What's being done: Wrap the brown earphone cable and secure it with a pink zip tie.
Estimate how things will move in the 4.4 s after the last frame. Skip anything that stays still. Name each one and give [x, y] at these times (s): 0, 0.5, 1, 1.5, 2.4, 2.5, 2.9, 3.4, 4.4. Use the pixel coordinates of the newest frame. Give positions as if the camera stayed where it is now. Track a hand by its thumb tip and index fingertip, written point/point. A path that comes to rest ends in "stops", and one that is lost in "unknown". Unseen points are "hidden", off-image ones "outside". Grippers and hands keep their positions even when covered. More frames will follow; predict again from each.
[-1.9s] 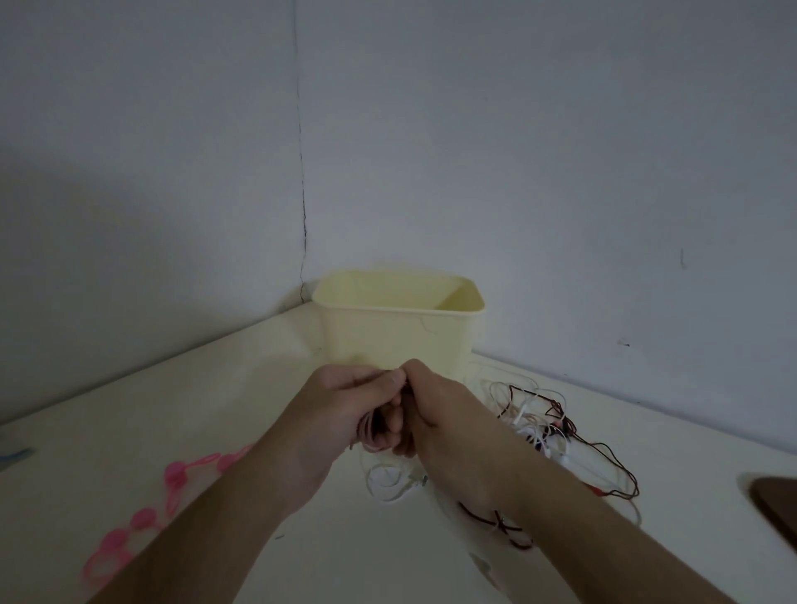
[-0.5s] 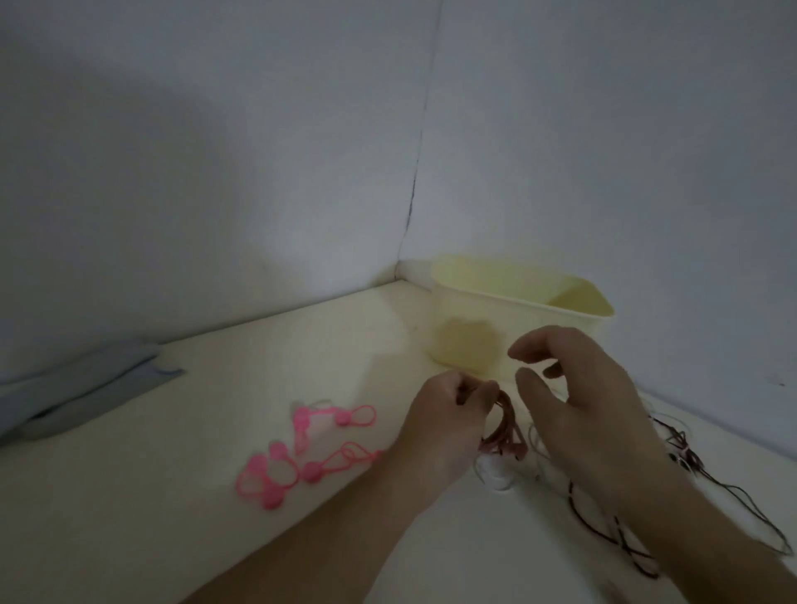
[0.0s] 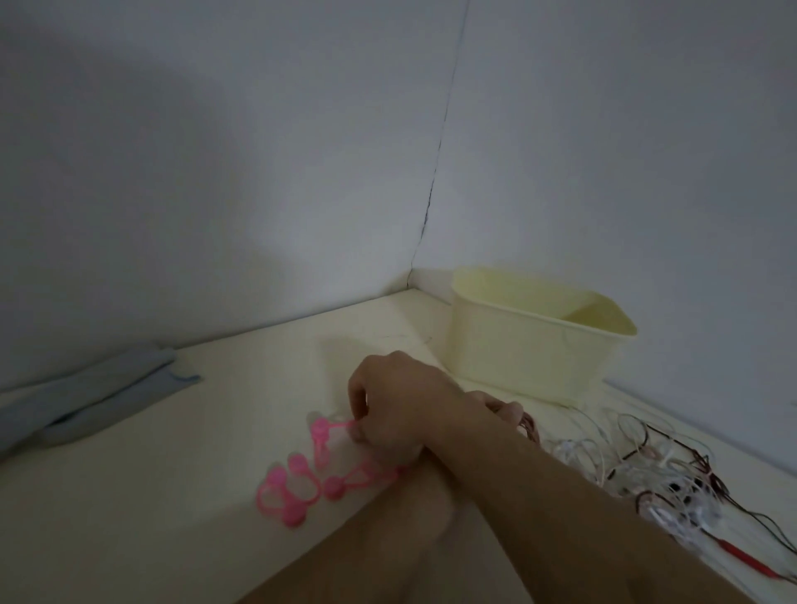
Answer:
brown earphone cable: [527, 445] [526, 444] [516, 445] [521, 460] [523, 457] [520, 455] [533, 465] [546, 471] [534, 456]
pink zip tie: [349, 426] [501, 379] [544, 458] [554, 411] [521, 419] [523, 426] [532, 442] [576, 399] [558, 440]
right hand: [353, 426]/[358, 410] [493, 350]/[506, 360] [547, 408]/[552, 410] [569, 373]/[570, 374] [551, 402]/[549, 404] [551, 402]/[551, 406] [550, 401]/[553, 400] [574, 398]/[573, 400] [573, 398]/[566, 392]

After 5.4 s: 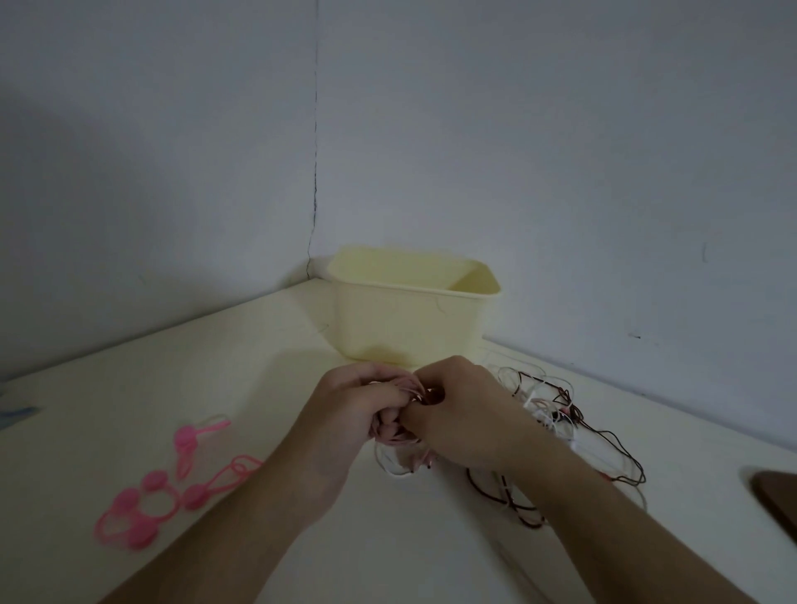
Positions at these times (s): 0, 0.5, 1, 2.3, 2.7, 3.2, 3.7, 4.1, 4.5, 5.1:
brown earphone cable: [401, 418] [399, 411] [392, 409] [389, 403] [391, 401] [385, 400] [392, 411] [394, 414] [401, 421] [400, 428]
pink zip tie: hidden hidden [397, 408] [383, 408] [415, 419] [413, 388] [418, 377] [427, 374] [425, 380] [423, 388]
left hand: [407, 401]/[419, 392] [390, 394]/[409, 388] [399, 387]/[406, 389] [397, 376]/[401, 382] [398, 378]/[397, 375] [385, 378]/[389, 376] [396, 371]/[401, 387] [401, 370]/[404, 390] [412, 392]/[406, 404] [413, 389]/[401, 403]
right hand: [410, 405]/[408, 428] [405, 409]/[421, 415] [432, 397]/[436, 401] [407, 415]/[391, 402] [410, 413]/[385, 391] [421, 392]/[404, 392] [423, 378]/[414, 385] [425, 371]/[433, 390] [423, 377]/[427, 395] [414, 386]/[434, 418]

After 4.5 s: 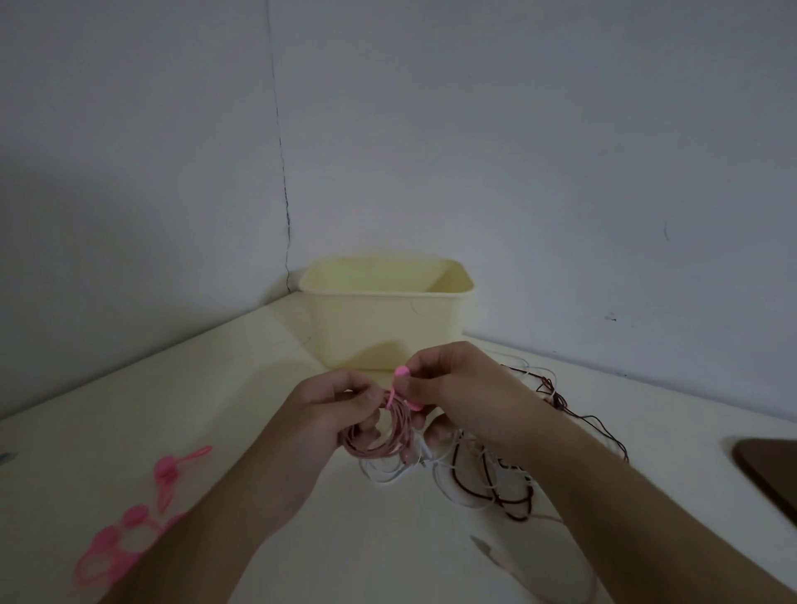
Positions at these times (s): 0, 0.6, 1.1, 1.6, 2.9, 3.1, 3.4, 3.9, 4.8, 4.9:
brown earphone cable: [379, 428] [378, 436] [379, 423] [358, 428] [381, 409] [390, 420] [389, 426] [382, 426] stops
pink zip tie: [401, 385] [398, 394] [396, 392] [372, 393] [386, 401] [399, 402] [392, 377] stops
left hand: [386, 399]/[383, 411] [388, 395]/[378, 411] [376, 388]/[362, 407] [371, 373]/[372, 391] [380, 398]/[377, 396] [396, 409]/[388, 400] [391, 395]/[376, 403] [381, 391]/[355, 406] [392, 379]/[381, 398] [391, 377]/[381, 400]
right hand: [399, 383]/[403, 400] [390, 392]/[410, 422] [398, 387]/[402, 409] [362, 398]/[375, 411] [404, 390]/[385, 390] [407, 400]/[390, 398] [404, 385]/[389, 392] [412, 372]/[392, 359] [391, 378]/[388, 378] [393, 383]/[390, 381]

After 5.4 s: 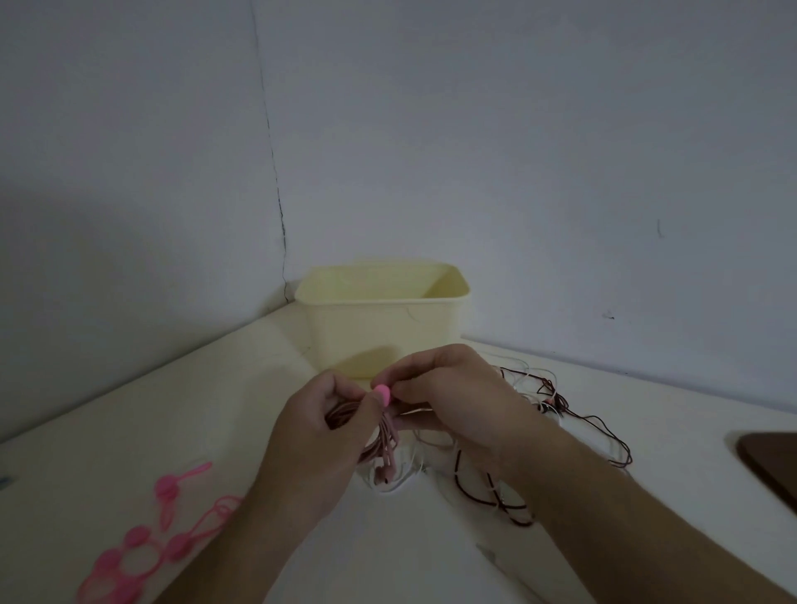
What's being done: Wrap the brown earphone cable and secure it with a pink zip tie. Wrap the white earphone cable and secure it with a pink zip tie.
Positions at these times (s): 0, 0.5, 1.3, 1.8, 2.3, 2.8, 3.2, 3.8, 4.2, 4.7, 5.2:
brown earphone cable: [371, 435] [379, 438] [372, 433] [363, 435] [366, 435] [374, 394] [374, 402] [376, 403] [384, 354] [271, 401] [281, 396]
pink zip tie: [381, 395] [380, 391] [384, 385] [376, 391] [379, 393] [382, 375] [380, 382] [372, 390] [399, 326] [340, 357] [294, 381]
left hand: [388, 388]/[369, 408] [375, 390]/[375, 410] [375, 392]/[383, 411] [374, 394]/[383, 407] [372, 396]/[379, 408] [381, 387]/[367, 388] [377, 395]/[394, 402] [385, 399]/[391, 396] [335, 420]/[355, 416] [365, 428]/[373, 442] [369, 436]/[369, 458]
right hand: [399, 400]/[381, 398] [386, 398]/[373, 387] [397, 393]/[389, 387] [383, 379]/[377, 389] [389, 408]/[370, 387] [387, 389]/[389, 377] [389, 382]/[389, 383] [379, 393]/[371, 379] [397, 328]/[404, 350] [275, 373]/[289, 402] [321, 369]/[326, 371]

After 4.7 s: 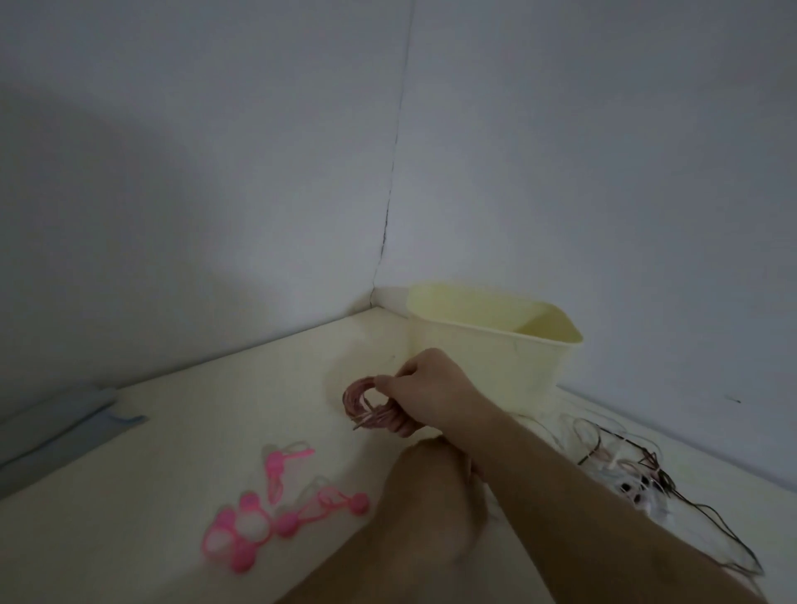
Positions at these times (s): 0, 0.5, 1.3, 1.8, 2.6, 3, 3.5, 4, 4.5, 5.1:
pink zip tie: [445, 377] [388, 388] stops
white earphone cable: [529, 442] [529, 442] [506, 475] [556, 496] [659, 486] [731, 465] [715, 357] [661, 349] [587, 391] [696, 371]
left hand: [468, 455]/[474, 471] [468, 463]/[461, 486] [476, 482]/[508, 485] [548, 474]/[538, 475] [475, 400]/[490, 394] [507, 428]/[524, 423] [652, 389]/[672, 419] [659, 317]/[679, 372] [582, 320]/[597, 353] [565, 365]/[587, 368]
right hand: [381, 378]/[389, 408] [429, 385]/[429, 387] [650, 544]/[627, 466] [647, 530]/[672, 557] outside outside outside [674, 454]/[633, 410] [597, 463]/[609, 456] [768, 349]/[761, 369]

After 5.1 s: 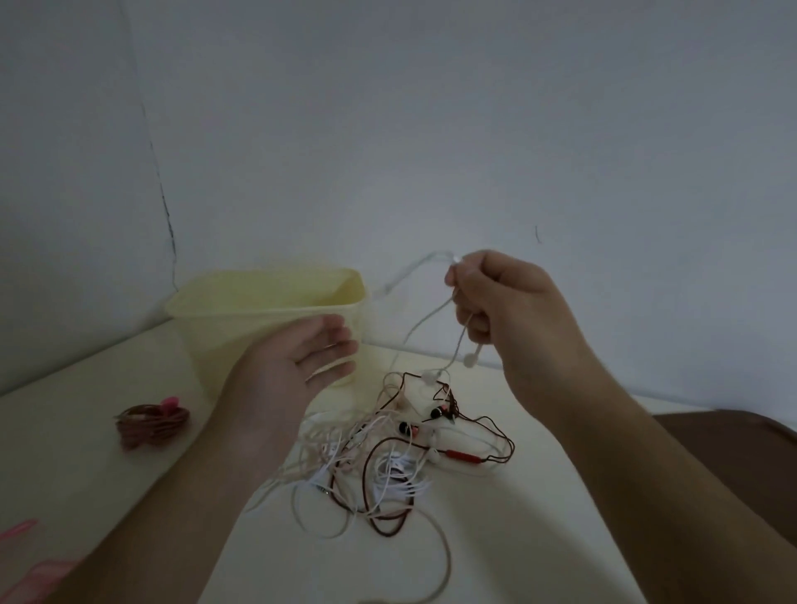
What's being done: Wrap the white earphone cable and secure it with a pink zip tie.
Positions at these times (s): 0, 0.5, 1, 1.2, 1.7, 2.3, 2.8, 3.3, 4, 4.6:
white earphone cable: [433, 305] [431, 269] [348, 338] [327, 332] [285, 384] [330, 346] [300, 408] [317, 372] [341, 382] [272, 390]
left hand: [319, 331]/[341, 327] [404, 366]/[389, 321] [219, 300]/[232, 301] [225, 313]/[250, 319] [270, 350]/[274, 351] [103, 328]/[121, 329] [309, 377]/[351, 366] [270, 394]/[279, 378] [335, 420]/[341, 459] [208, 424]/[241, 396]
right hand: [461, 274]/[451, 293] [445, 261]/[434, 278] [495, 352]/[489, 364] [514, 398]/[511, 421] [298, 425]/[286, 441] [516, 348]/[520, 351] [361, 424]/[342, 369] [381, 343]/[360, 368] [379, 347]/[357, 373] [347, 393]/[340, 424]

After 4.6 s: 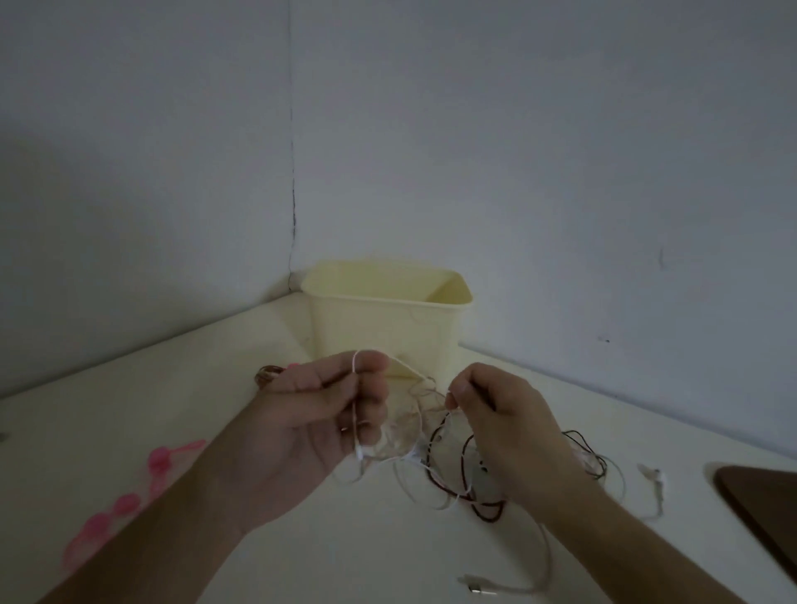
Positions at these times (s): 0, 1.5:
white earphone cable: [408, 370] [373, 402]
left hand: [368, 388]/[393, 370] [356, 365]/[382, 363]
right hand: [463, 385]/[457, 412] [390, 453]/[383, 467]

